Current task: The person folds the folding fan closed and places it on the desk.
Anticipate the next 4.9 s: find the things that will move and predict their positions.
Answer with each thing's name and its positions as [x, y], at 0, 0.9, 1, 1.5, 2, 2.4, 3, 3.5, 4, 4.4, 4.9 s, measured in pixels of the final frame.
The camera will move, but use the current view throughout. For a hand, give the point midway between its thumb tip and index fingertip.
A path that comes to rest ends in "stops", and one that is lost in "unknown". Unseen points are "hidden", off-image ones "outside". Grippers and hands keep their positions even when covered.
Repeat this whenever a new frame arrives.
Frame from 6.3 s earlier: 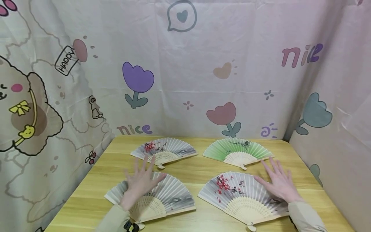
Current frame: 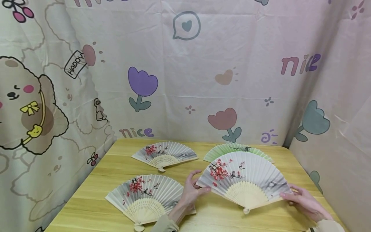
grey folding fan with red blossoms: [244, 179] [244, 160] [244, 158] [243, 154] [241, 151] [234, 149] [225, 149] [222, 150] [222, 151] [221, 152] [220, 154]
left hand: [202, 182] [203, 177] [203, 176] [202, 172] [199, 168] [205, 169] stops

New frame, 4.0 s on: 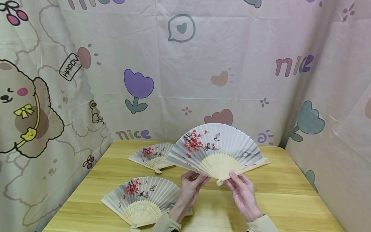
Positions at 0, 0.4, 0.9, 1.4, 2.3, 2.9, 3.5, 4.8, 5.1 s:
grey folding fan with red blossoms: [218, 151] [217, 153] [216, 154] [216, 155] [215, 157] [215, 159] [214, 162] stops
right hand: [229, 172] [228, 173] [228, 174] [228, 176] [225, 180] [225, 180] stops

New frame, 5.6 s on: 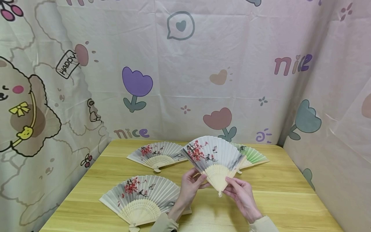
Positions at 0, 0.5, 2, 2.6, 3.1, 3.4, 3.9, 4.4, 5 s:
grey folding fan with red blossoms: [214, 162] [216, 163] [215, 168] [213, 169] [213, 170] stops
right hand: [222, 181] [222, 182] [219, 184] [217, 186] [217, 187] stops

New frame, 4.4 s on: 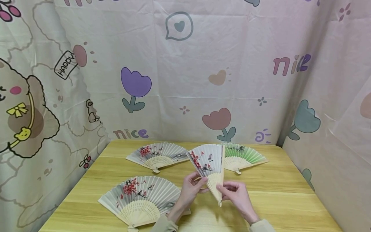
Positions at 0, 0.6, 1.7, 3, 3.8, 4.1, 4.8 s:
grey folding fan with red blossoms: [211, 171] [210, 171] [210, 172] [209, 174] [208, 177] stops
right hand: [215, 188] [214, 189] [212, 192] [210, 195] [210, 200] stops

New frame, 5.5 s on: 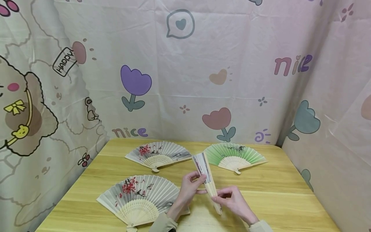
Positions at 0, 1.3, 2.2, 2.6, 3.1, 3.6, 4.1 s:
grey folding fan with red blossoms: [208, 180] [207, 185] [213, 186] [219, 187] [225, 189] [231, 194] [236, 198]
left hand: [203, 177] [203, 179] [210, 177] [213, 170] [219, 170] [223, 174] [226, 179]
right hand: [209, 201] [210, 203] [216, 205] [225, 206] [227, 204] [233, 207] [239, 210]

